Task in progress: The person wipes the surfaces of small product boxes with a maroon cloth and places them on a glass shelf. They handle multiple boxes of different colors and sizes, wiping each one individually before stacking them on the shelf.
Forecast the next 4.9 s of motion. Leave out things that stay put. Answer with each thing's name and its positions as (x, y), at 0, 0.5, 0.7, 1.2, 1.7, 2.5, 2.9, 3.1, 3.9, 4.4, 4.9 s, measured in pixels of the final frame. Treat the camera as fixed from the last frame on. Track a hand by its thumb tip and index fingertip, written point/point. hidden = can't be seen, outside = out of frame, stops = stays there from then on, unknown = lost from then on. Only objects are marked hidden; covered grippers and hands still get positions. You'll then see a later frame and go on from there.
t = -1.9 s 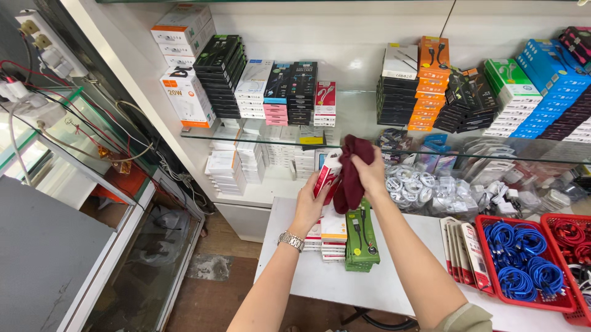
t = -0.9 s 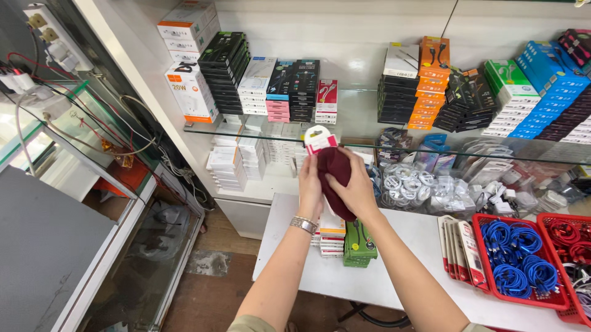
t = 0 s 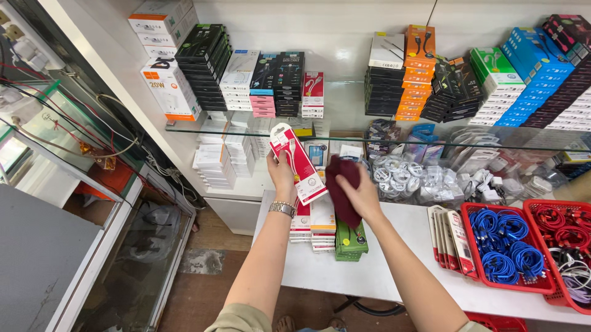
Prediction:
maroon cloth: (344, 187) (336, 212) (336, 212) (336, 212) (336, 212) (336, 212) (336, 212) (336, 212) (331, 207) (348, 178) (342, 168)
red and white cable box: (296, 163) (319, 163) (319, 158) (328, 115) (311, 89) (310, 80) stops
red and white cable box: (301, 215) (301, 215) (301, 215) (301, 215) (301, 215) (301, 215) (301, 215) (301, 215) (300, 203) (298, 200) (282, 194)
left hand: (282, 151)/(279, 147) (310, 150)/(302, 140) (309, 146)/(298, 138) (312, 134)/(310, 125) (304, 115)/(300, 105) (301, 109)/(299, 109) (306, 126)/(305, 126) (309, 140)/(307, 139) (294, 190)/(284, 188) (299, 206)/(284, 203) (289, 196)/(282, 195)
right hand: (334, 182)/(345, 167) (334, 174)/(333, 162) (333, 176)/(331, 157) (336, 127)/(341, 116) (311, 118)/(318, 95) (306, 109)/(314, 85) (318, 123)/(324, 102) (322, 151)/(327, 134) (329, 211)/(328, 183) (344, 176)/(356, 155) (336, 165)/(348, 145)

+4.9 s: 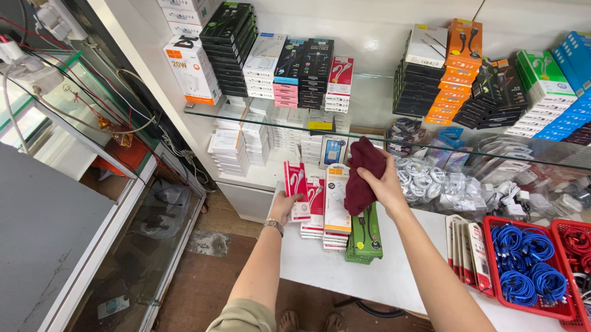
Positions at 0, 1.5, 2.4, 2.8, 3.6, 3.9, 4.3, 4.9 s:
maroon cloth: (363, 172) (313, 152) (317, 182) (348, 166) (355, 212) stops
red and white cable box: (295, 191) hidden (273, 172) (304, 178) (345, 122) (346, 66) (337, 64) (339, 66)
left hand: (303, 194)/(296, 193) (293, 165)/(308, 163) (256, 166)/(269, 165) (285, 168)/(296, 167) (324, 126)/(319, 119) (329, 98)/(327, 90) (328, 104)/(324, 89) (320, 131)/(322, 125)
right hand: (359, 169)/(373, 149) (313, 151)/(325, 134) (310, 184)/(324, 163) (341, 168)/(359, 154) (353, 141)/(358, 126) (351, 83)/(357, 73) (336, 98)/(348, 76) (348, 126)/(360, 109)

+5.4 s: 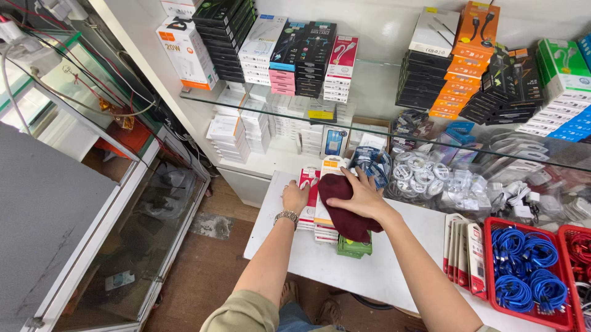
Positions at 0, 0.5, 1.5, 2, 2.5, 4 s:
maroon cloth: (344, 205) (360, 186) (320, 148) (336, 150) (326, 150) (349, 146)
red and white cable box: (309, 194) (300, 188) (304, 163) (307, 160) (266, 172) (320, 186)
left hand: (310, 184)/(295, 182) (302, 193)/(297, 188) (311, 184)/(314, 171) (310, 181)/(309, 159) (304, 169)/(304, 151) (316, 159)/(318, 155)
right hand: (330, 205)/(344, 171) (360, 192)/(369, 167) (314, 150)/(330, 127) (326, 145)/(340, 131) (322, 152)/(341, 130) (340, 141)/(352, 132)

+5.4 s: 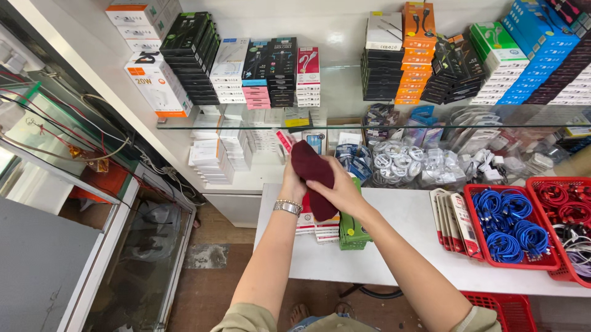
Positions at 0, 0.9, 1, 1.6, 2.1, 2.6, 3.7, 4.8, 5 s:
maroon cloth: (314, 177) (341, 195) (342, 210) (346, 202) (346, 202) (346, 202) (348, 186) (287, 145) (285, 147)
red and white cable box: (288, 145) (283, 161) (291, 160) (311, 93) (304, 52) (305, 54) (310, 57) stops
red and white cable box: (306, 210) (306, 210) (306, 210) (306, 210) (306, 210) (306, 210) (294, 201) (271, 170) (271, 176)
left hand: (293, 147)/(301, 147) (260, 153)/(263, 151) (269, 152)/(266, 148) (295, 104)/(285, 95) (301, 95)/(302, 81) (301, 103)/(299, 83) (299, 210)/(285, 207) (278, 187)/(275, 167) (279, 189)/(275, 167)
right hand: (311, 185)/(320, 161) (333, 192)/(342, 172) (331, 196)/(333, 180) (323, 117)/(326, 103) (313, 95)/(316, 76) (311, 99)/(320, 76) (356, 187)/(350, 163) (284, 143)/(296, 125) (285, 143)/(295, 128)

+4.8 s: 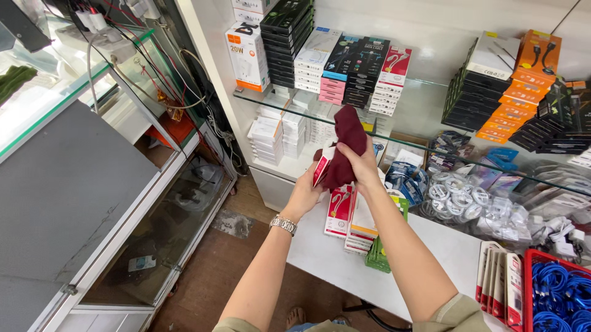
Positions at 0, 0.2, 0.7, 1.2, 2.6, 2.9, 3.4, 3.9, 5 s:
maroon cloth: (344, 148) (342, 149) (331, 166) (309, 177) (319, 189) (349, 170) (333, 189) (372, 201) (377, 211)
red and white cable box: (322, 167) (319, 172) (308, 137) (279, 152) (308, 153) (329, 200) (303, 159) (327, 172) (400, 57)
left hand: (322, 185)/(326, 165) (322, 187)/(325, 164) (312, 145)/(311, 137) (283, 148)/(278, 155) (305, 162)/(319, 161) (319, 172)/(328, 170) (291, 158)/(306, 151) (299, 157)/(318, 151) (376, 100)/(381, 82)
right hand: (342, 144)/(358, 130) (343, 144)/(357, 133) (328, 165)/(338, 149) (312, 193)/(321, 163) (315, 183)/(330, 163) (345, 159)/(360, 147) (330, 192)/(345, 171) (368, 202)/(384, 181) (384, 101)/(401, 77)

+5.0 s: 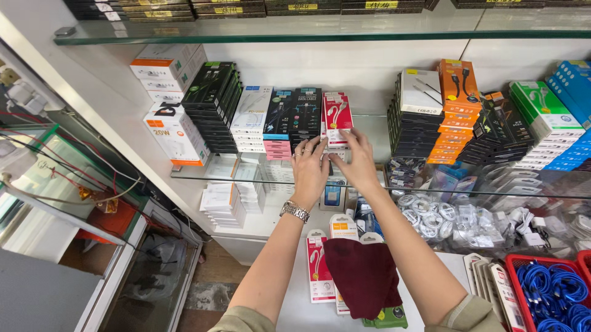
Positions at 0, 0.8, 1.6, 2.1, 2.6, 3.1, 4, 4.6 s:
maroon cloth: (362, 275) (362, 275) (357, 274) (359, 270) (314, 232) (311, 226) (319, 227) (311, 278)
red and white cable box: (319, 267) (319, 267) (314, 264) (302, 258) (297, 253) (291, 249) (303, 254) (268, 253)
left hand: (326, 157)/(326, 138) (320, 153)/(316, 128) (313, 243)/(294, 242) (309, 259)/(298, 254) (289, 235)/(300, 228) (302, 258)/(300, 241) (304, 264)/(305, 237) (246, 235)/(256, 231)
right hand: (334, 154)/(344, 129) (327, 144)/(332, 125) (348, 252)/(351, 229) (359, 267)/(357, 232) (312, 227)/(323, 207) (310, 212)/(322, 186) (321, 219)/(332, 193) (309, 268)/(318, 235)

